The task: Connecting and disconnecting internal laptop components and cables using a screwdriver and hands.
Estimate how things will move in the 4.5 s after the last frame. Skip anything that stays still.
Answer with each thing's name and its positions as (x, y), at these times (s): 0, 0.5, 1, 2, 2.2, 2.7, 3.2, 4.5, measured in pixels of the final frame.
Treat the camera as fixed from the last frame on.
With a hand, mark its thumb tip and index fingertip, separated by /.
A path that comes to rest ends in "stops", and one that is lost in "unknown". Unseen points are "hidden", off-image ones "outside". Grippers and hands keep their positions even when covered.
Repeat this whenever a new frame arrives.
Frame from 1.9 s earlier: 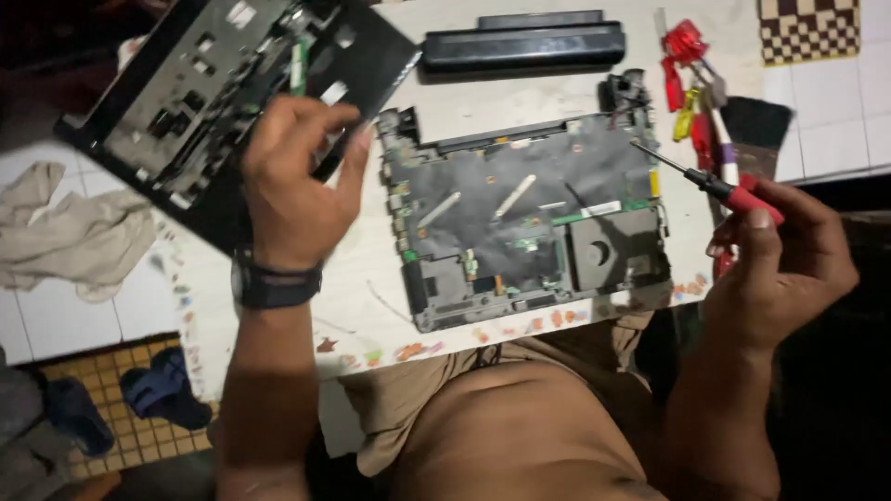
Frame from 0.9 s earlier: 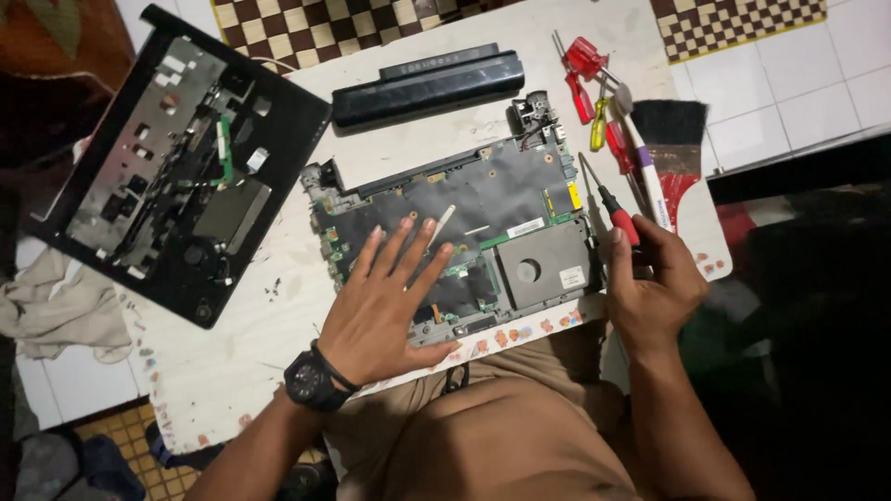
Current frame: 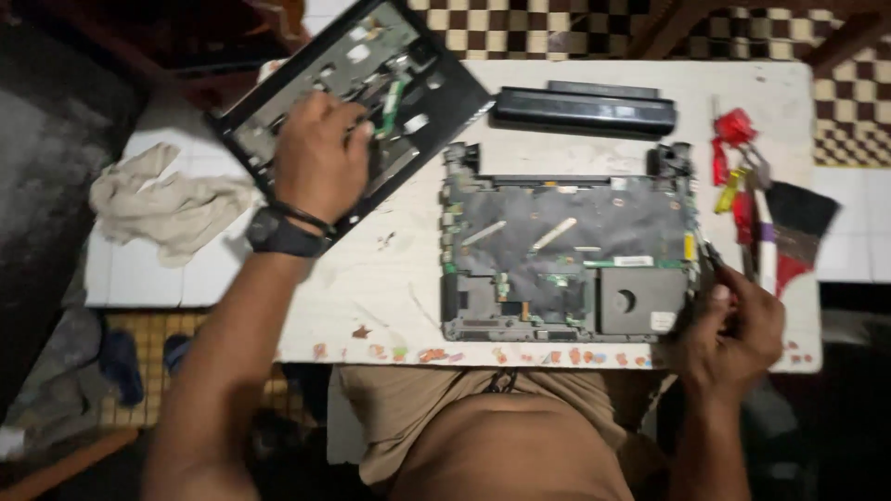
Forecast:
small green circuit board with cable: (393, 104) (393, 104) (393, 104) (398, 91) (399, 90) (389, 80) (396, 97) hidden
left hand: (364, 127)/(363, 111) (483, 167)/(473, 137) (369, 121)/(361, 103) (400, 106)/(377, 108) (403, 107)/(382, 117) (381, 98)/(377, 97) (382, 117)/(378, 108) (495, 217)/(490, 206)
right hand: (724, 290)/(727, 270) (717, 288)/(721, 265) (711, 224)/(740, 193) (654, 191)/(692, 170) (693, 193)/(724, 160) (705, 213)/(735, 185) (700, 194)/(709, 168) (753, 211)/(742, 169)

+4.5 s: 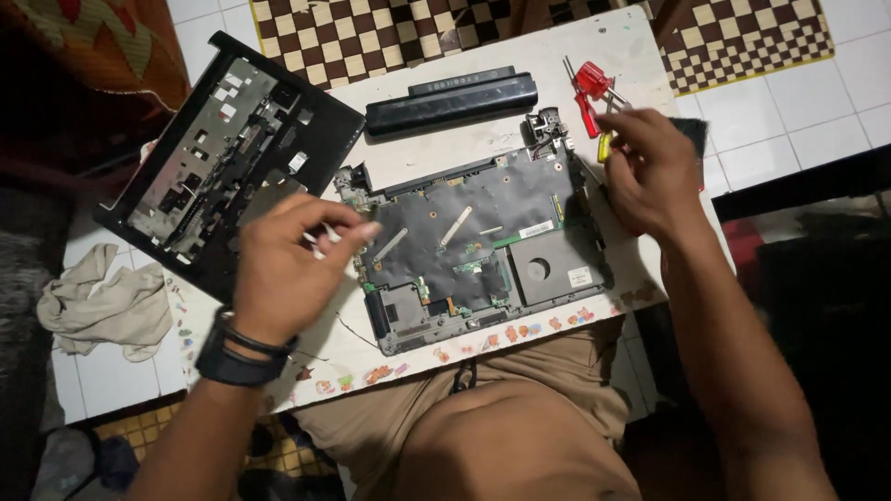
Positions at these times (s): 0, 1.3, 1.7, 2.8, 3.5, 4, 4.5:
small green circuit board with cable: hidden (609, 265) (619, 264) (608, 268) (601, 255) stops
left hand: (369, 232)/(359, 224) (556, 296)/(549, 276) (586, 253)/(587, 235) (599, 220)/(596, 220) (573, 268)/(569, 241) (592, 294)/(579, 284) (602, 302)/(587, 289)
right hand: (619, 155)/(596, 121) (627, 281)/(623, 280) (643, 286)/(637, 288) (641, 292)/(627, 288) (625, 274)/(618, 273) (620, 269)/(615, 274) (617, 270)/(617, 263)

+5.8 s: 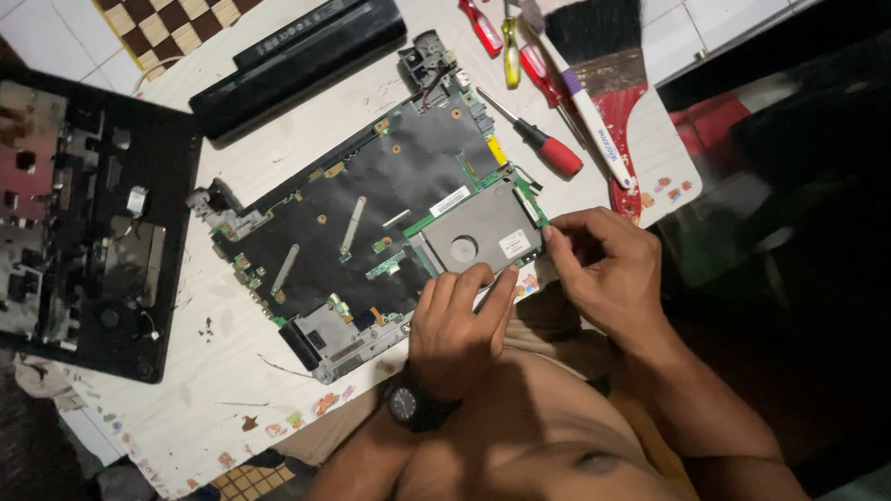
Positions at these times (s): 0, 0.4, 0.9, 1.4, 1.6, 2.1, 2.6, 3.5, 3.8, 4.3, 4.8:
left hand: (515, 283)/(512, 271) (517, 280)/(513, 266) (514, 282)/(507, 266) (513, 282)/(508, 270) (513, 280)/(507, 268) (511, 283)/(512, 271) (509, 283)/(510, 272) (517, 291)/(511, 275) (516, 291)/(510, 276) (539, 405)/(538, 362) (545, 497)/(557, 449)
right hand: (552, 228)/(552, 225) (549, 230)/(546, 224) (546, 226)/(549, 223) (546, 226)/(550, 222) (548, 228)/(551, 230) (565, 226)/(552, 223) (551, 253)/(550, 231) (561, 240)/(548, 219) (561, 241)/(547, 224) (587, 239)/(564, 208) (576, 199)/(573, 183)

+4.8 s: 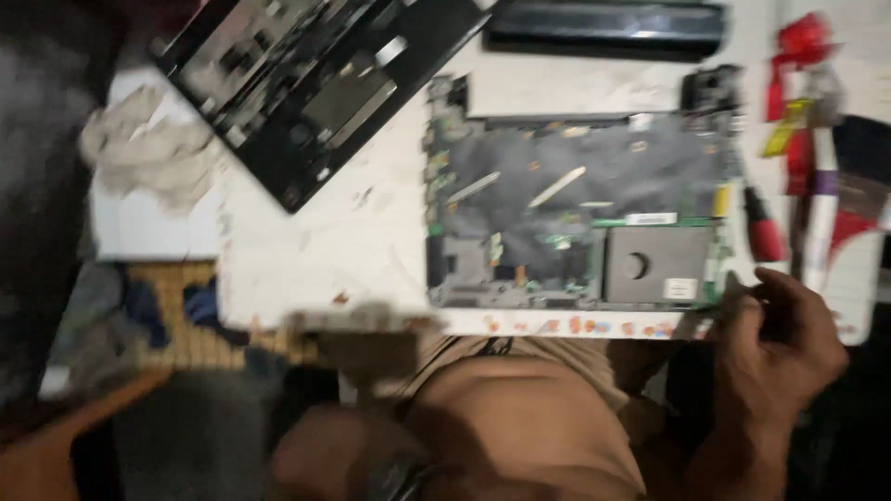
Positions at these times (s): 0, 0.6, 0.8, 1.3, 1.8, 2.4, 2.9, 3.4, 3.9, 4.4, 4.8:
red and black handled screwdriver: (753, 206) (752, 210) (794, 242) (484, 254) (409, 231) (405, 232) (495, 286) (584, 297) (593, 307) (591, 318) (626, 343)
tiny screw: hidden hidden hidden hidden (356, 206) (345, 209) (414, 257) (493, 250) (511, 252) (514, 256) (540, 288)
left hand: outside/(628, 486) (363, 316)/(353, 272) (282, 276)/(266, 258) (306, 262)/(304, 244) (316, 253)/(291, 234) (316, 256)/(294, 240) (378, 261)/(423, 251) (474, 247)/(495, 246) (498, 253)/(520, 252) (507, 260)/(526, 258) (531, 283)/(551, 298)
right hand: (750, 285)/(760, 270) (747, 248)/(779, 237) (793, 256)/(807, 247) (505, 281)/(508, 256) (428, 253)/(426, 227) (421, 256)/(422, 230) (525, 308)/(526, 284) (609, 323)/(612, 296) (616, 340)/(626, 313) (609, 355)/(629, 333) (649, 382)/(663, 357)

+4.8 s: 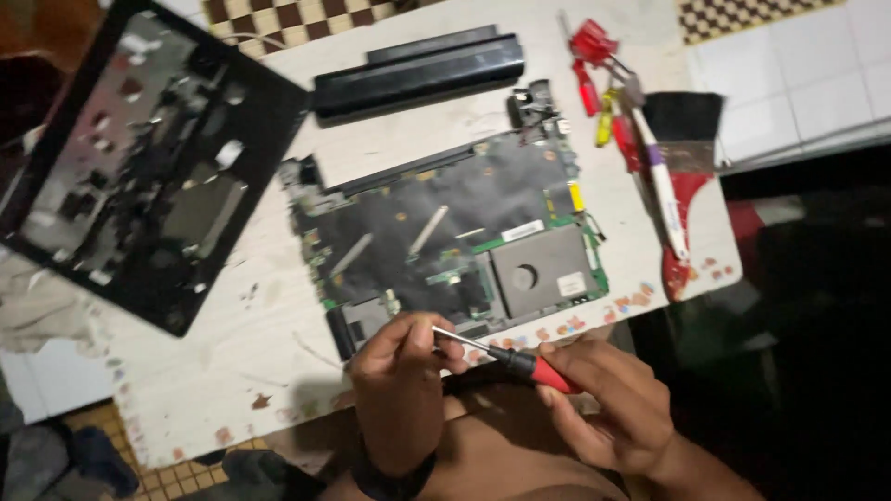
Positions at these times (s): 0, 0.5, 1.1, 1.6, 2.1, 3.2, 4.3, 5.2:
red and black handled screwdriver: (512, 359) (525, 352) (522, 360) (540, 375) (669, 332) (660, 260) (648, 244) (648, 247)
tiny screw: (433, 327) (460, 310) (449, 330) (464, 344) (606, 300) (607, 244) hidden hidden
left hand: (423, 324)/(450, 331) (451, 314)/(470, 309) (439, 332)/(453, 327) (457, 348)/(465, 345) (546, 333)/(529, 296) (583, 310)/(578, 278) (613, 269)/(659, 230) (647, 263)/(676, 203)
right hand: (545, 388)/(549, 360) (549, 382)/(560, 362) (551, 384)/(558, 355) (567, 402)/(579, 367) (696, 355)/(709, 333) (667, 262)/(680, 256) (657, 249)/(685, 250) (621, 252)/(705, 260)

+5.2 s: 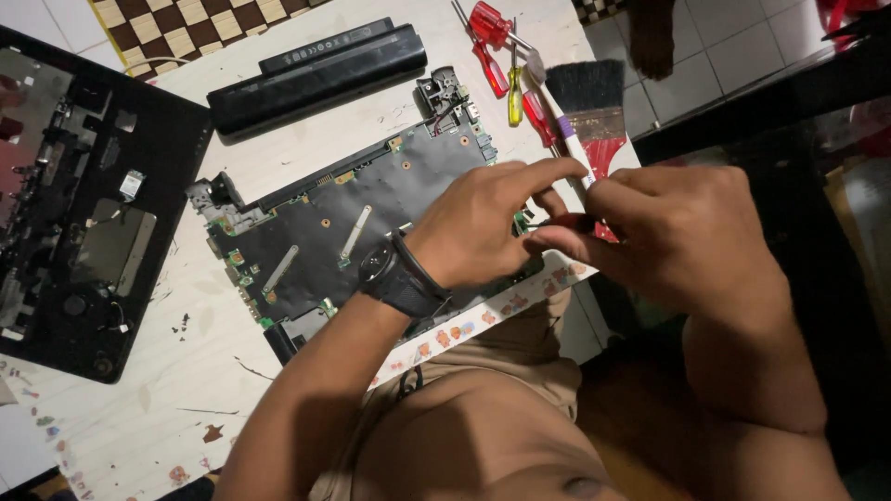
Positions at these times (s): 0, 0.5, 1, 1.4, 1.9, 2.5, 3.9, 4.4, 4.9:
red and black handled screwdriver: (565, 223) (556, 221) (553, 221) (553, 220) (551, 223) (554, 222) (634, 260) (597, 264) (492, 292)
left hand: (570, 238)/(585, 176) (538, 229)/(581, 166) (515, 259)/(520, 213) (523, 269)/(522, 223) (500, 257)/(522, 222) (521, 267)/(523, 222) (509, 292)/(522, 220) (491, 316)/(498, 288) (359, 399)/(346, 381)
right hand: (541, 230)/(617, 227) (552, 226)/(577, 214) (558, 234)/(561, 215) (558, 233)/(568, 212) (548, 239)/(582, 226) (553, 232)/(584, 226) (688, 267)/(680, 249) (647, 268)/(640, 252) (533, 304)/(535, 270)

